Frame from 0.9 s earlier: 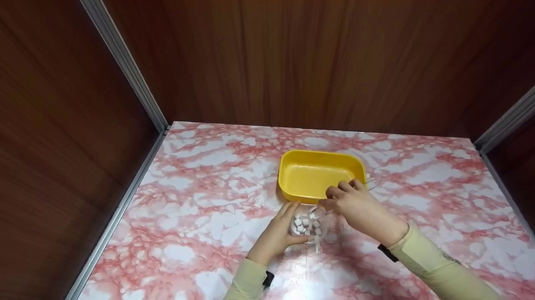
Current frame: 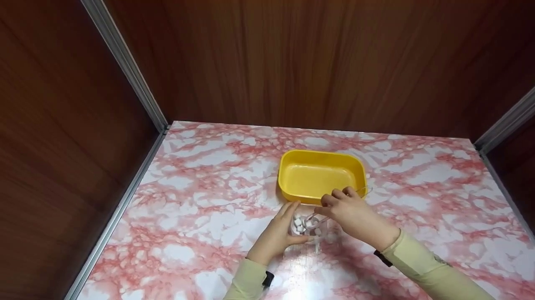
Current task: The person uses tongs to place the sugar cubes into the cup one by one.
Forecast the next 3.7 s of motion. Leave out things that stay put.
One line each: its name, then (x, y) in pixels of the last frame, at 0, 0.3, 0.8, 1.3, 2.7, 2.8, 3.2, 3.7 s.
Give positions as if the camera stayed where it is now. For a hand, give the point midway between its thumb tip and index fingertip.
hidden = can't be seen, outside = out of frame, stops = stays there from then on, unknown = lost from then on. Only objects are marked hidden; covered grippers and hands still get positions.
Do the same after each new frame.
clear plastic tongs: (340, 208) (340, 209) (342, 209) (354, 208) (376, 230) (376, 231) (374, 232) (372, 231)
right hand: (328, 209) (329, 209) (332, 208) (341, 209) (366, 225) (366, 227) (361, 227) (358, 226)

